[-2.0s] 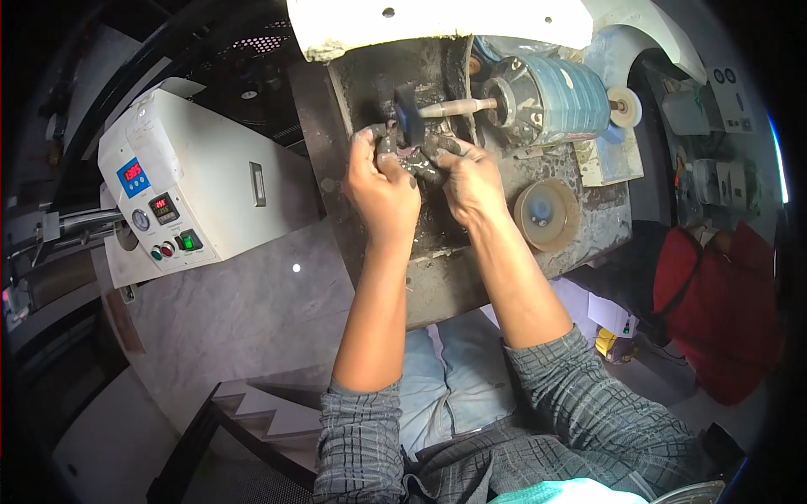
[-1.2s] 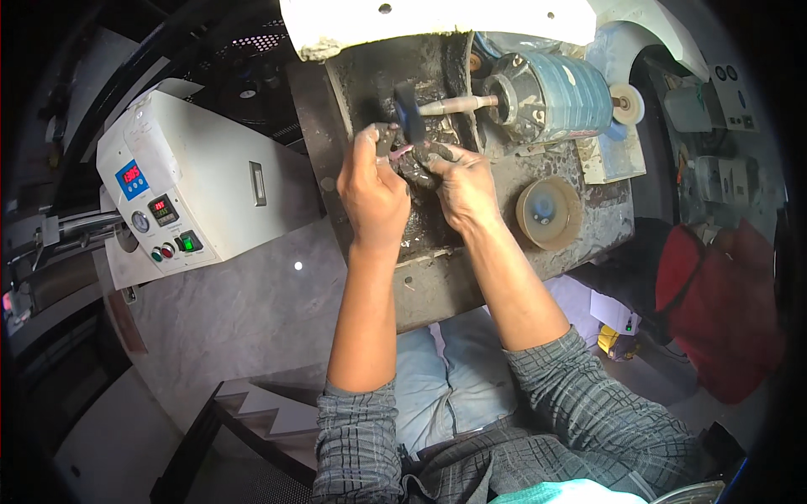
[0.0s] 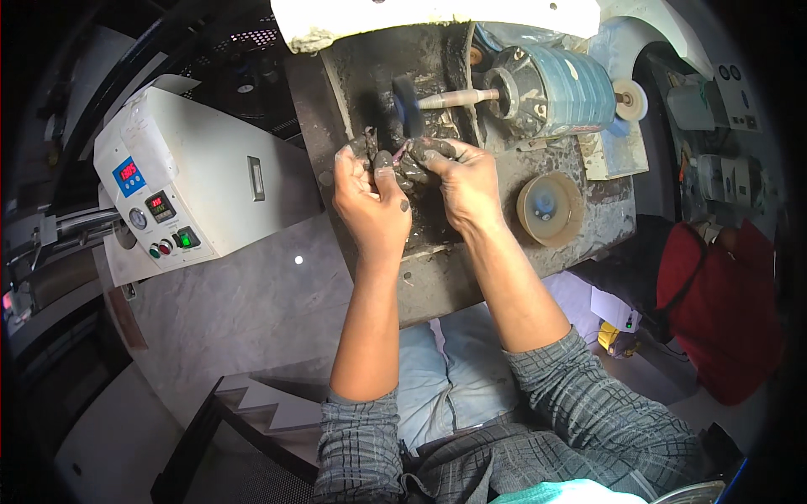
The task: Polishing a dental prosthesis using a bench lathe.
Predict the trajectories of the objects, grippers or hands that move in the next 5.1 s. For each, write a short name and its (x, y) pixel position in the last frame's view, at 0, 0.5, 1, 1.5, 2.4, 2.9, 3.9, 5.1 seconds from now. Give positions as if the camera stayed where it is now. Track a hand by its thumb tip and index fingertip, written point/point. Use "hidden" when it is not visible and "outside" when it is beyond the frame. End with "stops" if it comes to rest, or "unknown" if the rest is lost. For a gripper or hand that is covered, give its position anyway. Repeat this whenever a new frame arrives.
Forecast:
pink dental prosthesis: (401, 151) (404, 154) (403, 139) (407, 140) (413, 140) (404, 140) stops
left hand: (381, 160)/(366, 140) (392, 168)/(368, 149) (370, 151)/(373, 116) (383, 147)/(380, 113) (382, 162)/(381, 134) (377, 149)/(376, 118) (380, 151)/(378, 123) (378, 159)/(376, 129)
right hand: (420, 151)/(414, 141) (424, 149)/(419, 140) (422, 151)/(418, 134) (432, 146)/(430, 127) (433, 149)/(428, 132) (426, 143)/(421, 129) stops

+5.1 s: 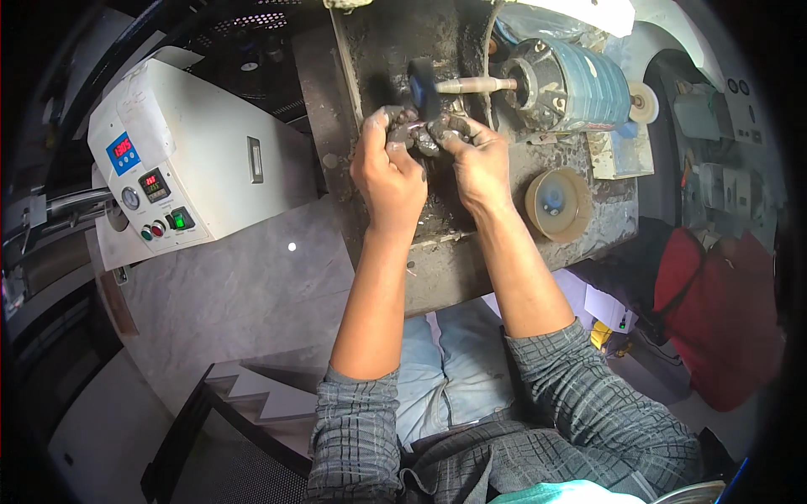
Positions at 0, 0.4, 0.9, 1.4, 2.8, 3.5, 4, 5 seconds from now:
pink dental prosthesis: (417, 129) (395, 125) (403, 144) (415, 126) (422, 113) (420, 112) (424, 114) (421, 119)
left hand: (390, 142)/(390, 111) (367, 142)/(371, 112) (370, 157)/(377, 125) (397, 131)/(397, 105) (416, 114)/(411, 116) (409, 106)/(412, 110) stops
right hand: (440, 134)/(433, 117) (429, 138)/(440, 106) (463, 172)/(449, 147) (453, 135)/(440, 119) (456, 106)/(446, 107) (455, 100)/(446, 96) stops

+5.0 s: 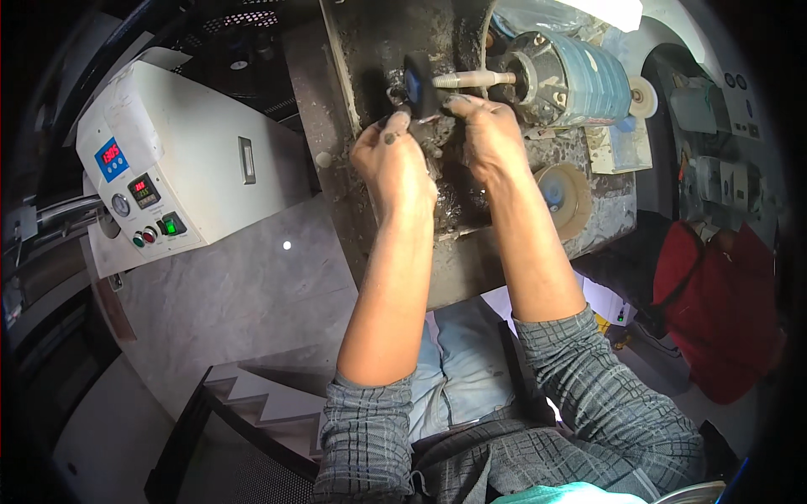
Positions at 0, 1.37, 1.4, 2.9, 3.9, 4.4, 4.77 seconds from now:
left hand: (402, 106)/(404, 110) (406, 118)/(402, 108) (406, 117)/(403, 108) (412, 114)/(415, 113) (415, 130)/(409, 108) (413, 114)/(415, 110) (401, 113)/(401, 116)
right hand: (449, 95)/(442, 92) (450, 104)/(443, 88) (450, 102)/(443, 87) (449, 97)/(441, 94) (451, 112)/(444, 96) (454, 98)/(448, 86) (449, 102)/(442, 94)

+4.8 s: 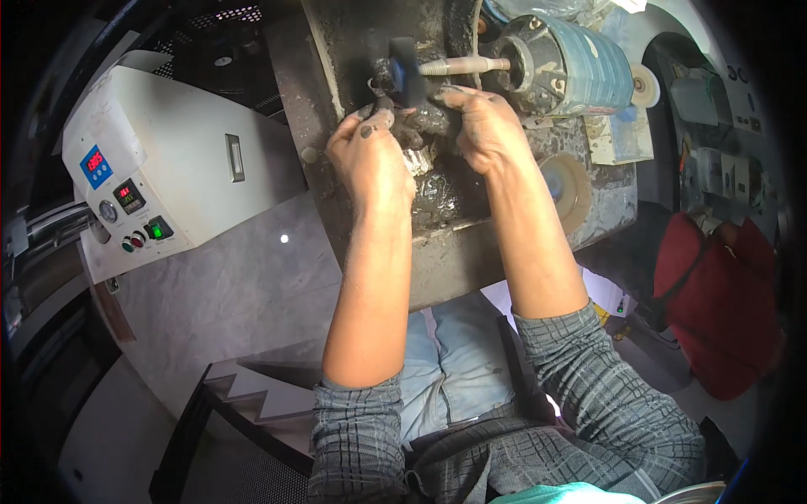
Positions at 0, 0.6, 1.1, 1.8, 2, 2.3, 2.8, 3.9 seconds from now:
left hand: (389, 104)/(388, 108) (395, 106)/(392, 99) (406, 116)/(397, 98) (385, 104)/(383, 98) (394, 103)/(395, 100) (398, 102)/(399, 99) (404, 120)/(395, 100) (384, 105)/(381, 94)

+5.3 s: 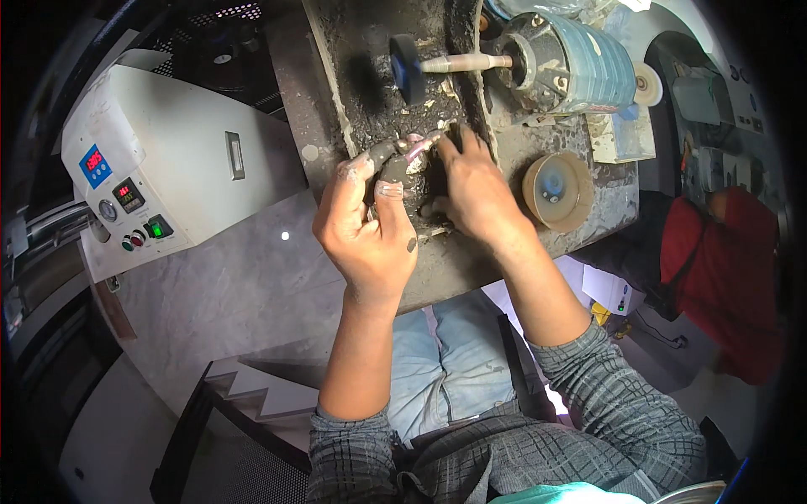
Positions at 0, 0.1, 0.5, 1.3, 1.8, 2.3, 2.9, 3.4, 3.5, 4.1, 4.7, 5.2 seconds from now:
pink dental prosthesis: (417, 147) (420, 147) (402, 154) (424, 152) (426, 141) (416, 110) (416, 110) (420, 111) (420, 111) (423, 111) (418, 112) (421, 118)
left hand: (381, 172)/(377, 154) (382, 173)/(378, 155) (375, 166)/(366, 134) (407, 165)/(399, 134) (413, 149)/(408, 126) (398, 121)/(400, 100) (397, 110)/(406, 95) (403, 115)/(411, 98) (407, 115)/(416, 104) (417, 117)/(426, 107) (409, 113)/(414, 95) (409, 133)/(419, 112)
right hand: (454, 186)/(447, 134) (453, 191)/(445, 150) (462, 185)/(456, 181) (485, 156)/(458, 131) (469, 142)/(468, 112) (453, 107)/(447, 83) (453, 101)/(445, 81) (455, 101)/(451, 80) (458, 104)/(453, 82) (463, 106)/(460, 85) (461, 100)/(453, 77) (505, 139)/(494, 101)

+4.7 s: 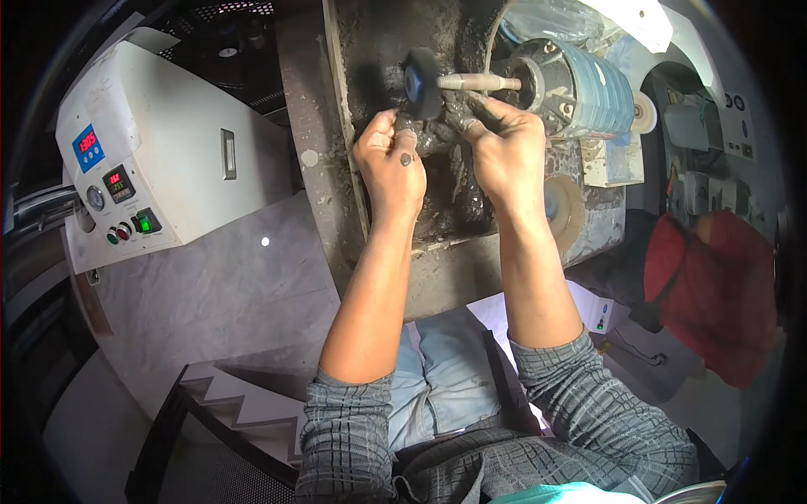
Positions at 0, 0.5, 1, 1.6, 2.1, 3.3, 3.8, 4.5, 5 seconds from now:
pink dental prosthesis: (421, 126) (423, 132) (423, 130) (428, 126) (382, 145) (433, 159) (421, 157) (425, 138) (429, 125)
left hand: (412, 126)/(418, 108) (410, 146)/(423, 126) (414, 146)/(428, 127) (401, 120)/(409, 103) (371, 158)/(371, 131) (434, 176)/(423, 143) (411, 169)/(407, 133) (417, 147)/(411, 123) (421, 131)/(415, 112)
right hand: (465, 117)/(460, 94) (509, 159)/(499, 121) (486, 154)/(491, 106) (458, 116)/(459, 95) (415, 185)/(405, 135) (471, 182)/(466, 155) (512, 139)/(504, 117) (471, 140)/(472, 115) (470, 125)/(469, 104)

